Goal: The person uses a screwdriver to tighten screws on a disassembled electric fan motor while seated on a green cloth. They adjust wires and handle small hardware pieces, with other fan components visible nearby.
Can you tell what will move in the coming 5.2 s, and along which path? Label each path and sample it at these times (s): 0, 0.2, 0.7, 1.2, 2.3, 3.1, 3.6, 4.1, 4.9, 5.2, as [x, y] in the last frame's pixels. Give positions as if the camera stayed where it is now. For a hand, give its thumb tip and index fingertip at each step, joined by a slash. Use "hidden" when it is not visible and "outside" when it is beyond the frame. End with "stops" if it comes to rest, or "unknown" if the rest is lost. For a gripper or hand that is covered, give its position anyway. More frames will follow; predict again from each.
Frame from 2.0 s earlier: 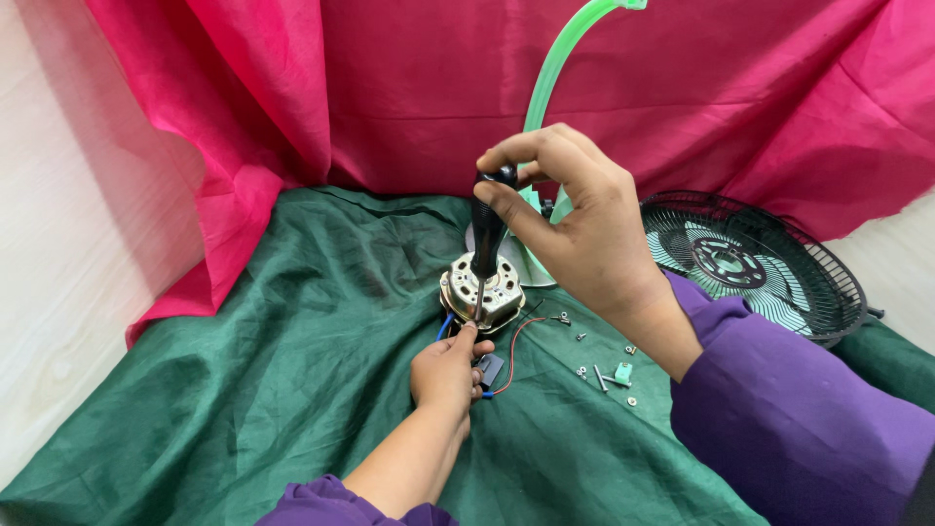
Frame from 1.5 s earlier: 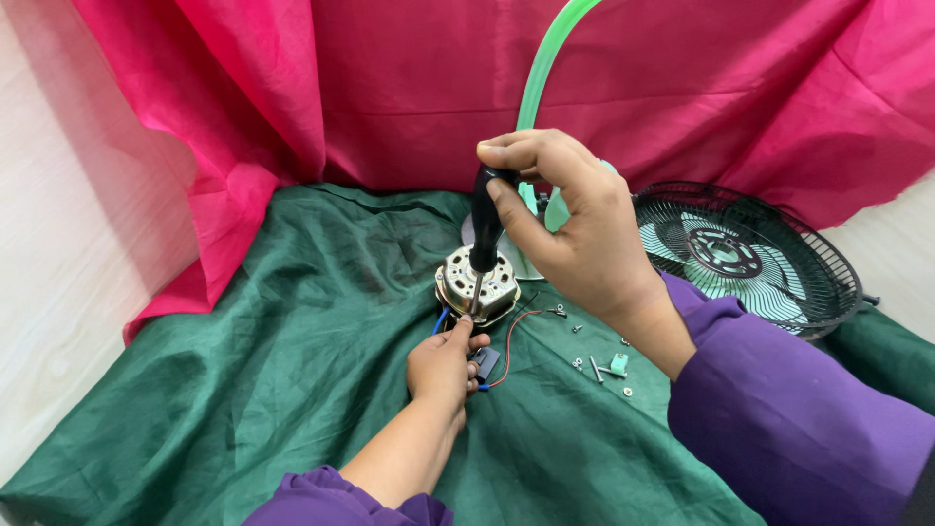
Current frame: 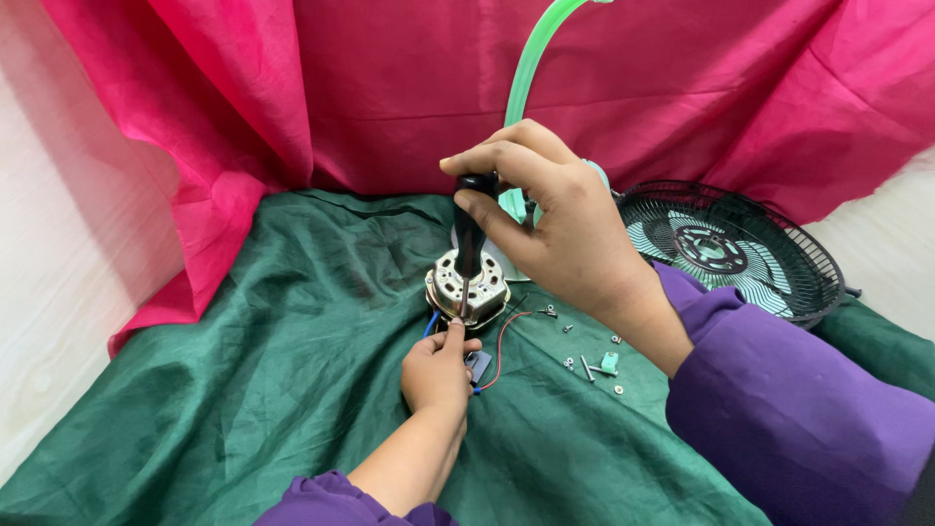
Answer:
black-handled screwdriver: [470, 243] [476, 243] [475, 241] [463, 250] [460, 243] [501, 244] [489, 234] [473, 238] [472, 239] [482, 234]
right hand: [462, 201]/[449, 168] [468, 203]/[458, 170] [482, 192]/[449, 146] [452, 219]/[441, 181] [442, 200]/[452, 166] [496, 192]/[495, 163] [489, 189]/[473, 151] [484, 177]/[458, 127] [491, 173]/[489, 151] [485, 173]/[503, 146]

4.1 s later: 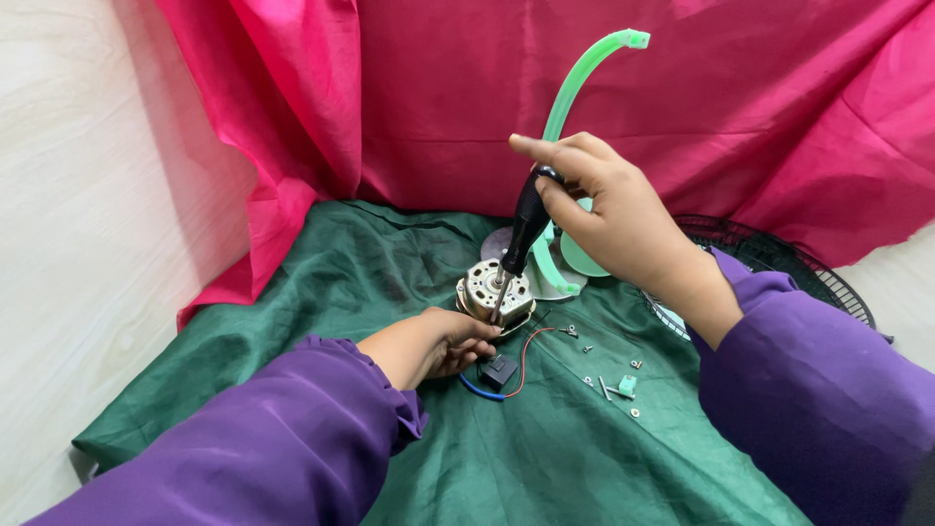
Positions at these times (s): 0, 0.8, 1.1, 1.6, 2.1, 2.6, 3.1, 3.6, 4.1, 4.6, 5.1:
left hand: [499, 332]/[491, 339] [505, 330]/[498, 336] [505, 330]/[498, 337] [507, 332]/[503, 332] [507, 333]/[504, 335] [503, 312]/[502, 322] [510, 311]/[510, 332] [506, 310]/[509, 331] [513, 309]/[514, 324] [514, 311]/[516, 327] [517, 319]/[525, 335]
right hand: [536, 189]/[517, 145] [543, 186]/[543, 167] [536, 186]/[554, 165] [518, 198]/[538, 167] [536, 183]/[536, 172] [530, 184]/[528, 170] [527, 180]/[528, 168] [537, 174]/[538, 159] [534, 171]/[537, 157] [522, 172]/[524, 158] [518, 172]/[520, 158]

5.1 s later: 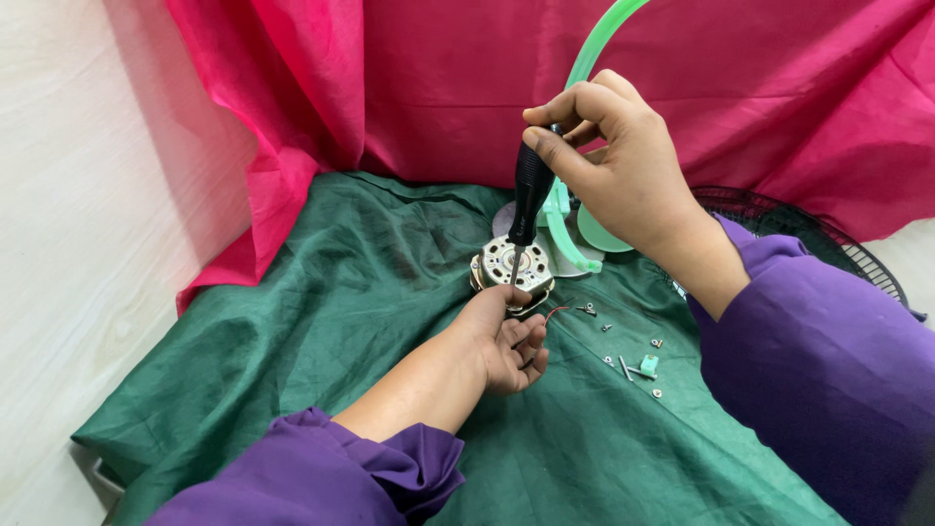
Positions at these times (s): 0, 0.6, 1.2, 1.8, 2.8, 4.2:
left hand: [527, 298]/[536, 314] [528, 294]/[543, 309] [521, 290]/[538, 302] [517, 297]/[532, 308] [503, 314]/[506, 236] [510, 322]/[500, 252]
right hand: [533, 138]/[535, 121] [533, 138]/[535, 122] [534, 138]/[536, 121] [535, 135]/[539, 118] [522, 140]/[525, 122] [550, 147]/[546, 125]

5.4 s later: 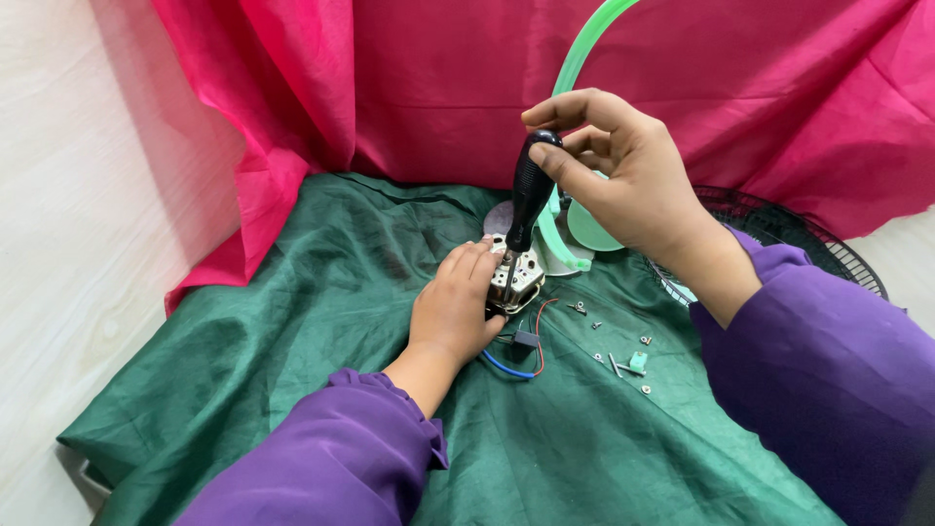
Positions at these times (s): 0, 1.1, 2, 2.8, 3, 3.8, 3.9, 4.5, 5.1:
black-handled screwdriver: [524, 215] [530, 216] [537, 215] [524, 213] [523, 216] [542, 213] stops
left hand: [497, 314]/[496, 256] [500, 322]/[505, 231] [507, 328]/[499, 240] stops
right hand: [536, 158]/[533, 129] [543, 167]/[541, 133] [569, 157]/[556, 124] [544, 151]/[530, 124] [534, 156]/[540, 130] [556, 152]/[585, 135] [568, 156]/[581, 136] [568, 157]/[562, 124] [563, 153]/[567, 135]

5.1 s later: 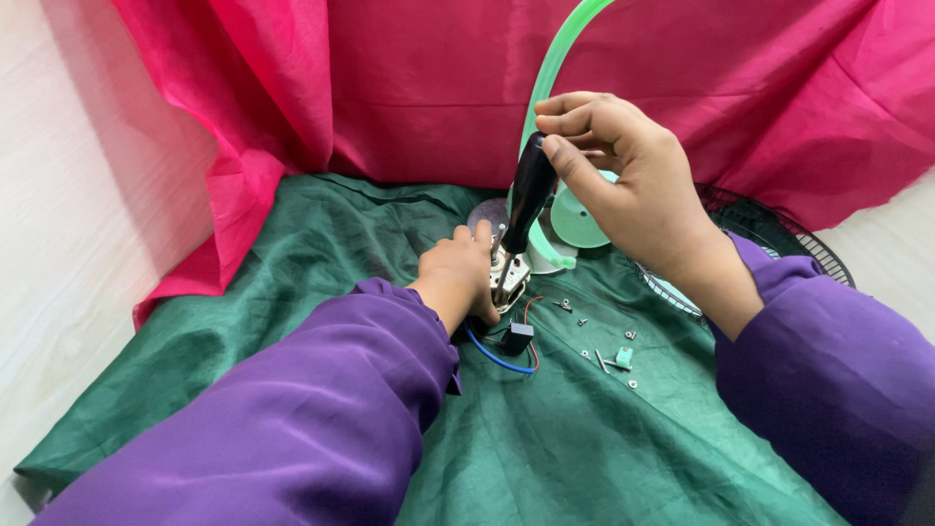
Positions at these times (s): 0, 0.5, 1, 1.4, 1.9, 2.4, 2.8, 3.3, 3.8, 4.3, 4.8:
black-handled screwdriver: [523, 216] [523, 208] [519, 208] [529, 198] [512, 156] [581, 168] [684, 261] [634, 316] [633, 305] stops
left hand: [492, 327]/[478, 238] [494, 325]/[479, 237] [496, 325]/[480, 238] [500, 329]/[485, 229] [533, 313]/[495, 230] [518, 323]/[505, 232] [491, 324]/[511, 238] [481, 319]/[508, 234] [487, 318]/[515, 229] [496, 314]/[527, 233] [517, 314]/[522, 243]
right hand: [543, 151]/[546, 132] [544, 153]/[536, 120] [541, 163]/[529, 130] [549, 172]/[539, 128] [513, 166]/[521, 112] [611, 164]/[686, 80] [670, 226]/[670, 207] [621, 325]/[622, 289] [598, 385]/[590, 348] [611, 381]/[588, 356] [607, 339]/[598, 318]

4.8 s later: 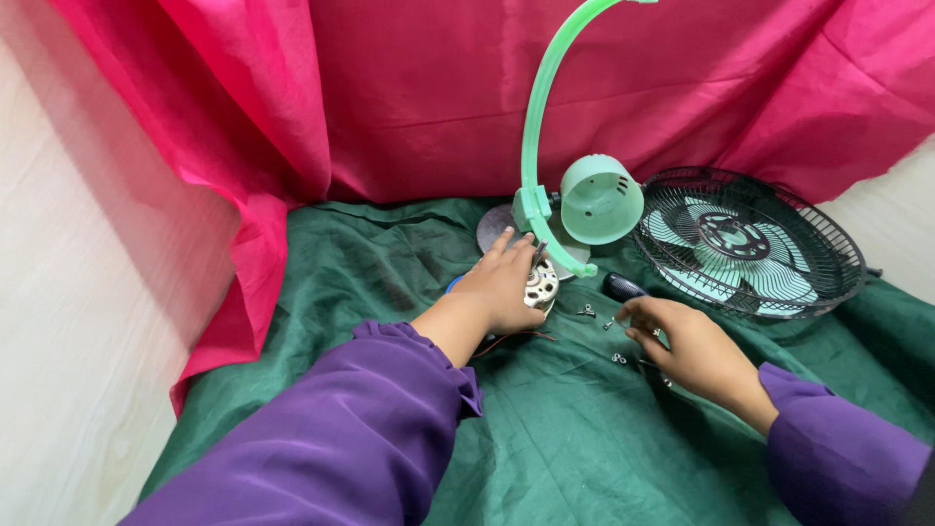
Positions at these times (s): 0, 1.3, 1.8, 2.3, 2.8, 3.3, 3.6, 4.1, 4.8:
left hand: [539, 318]/[533, 245] [524, 331]/[530, 244] [524, 333]/[530, 244] [535, 331]/[530, 241] stops
right hand: [631, 335]/[619, 314] [536, 319]/[538, 305] [539, 321]/[538, 309] [581, 348]/[565, 306] [608, 336]/[592, 319] [623, 327]/[607, 319] [603, 333]/[569, 311] [617, 327]/[603, 318] [650, 335]/[633, 325]

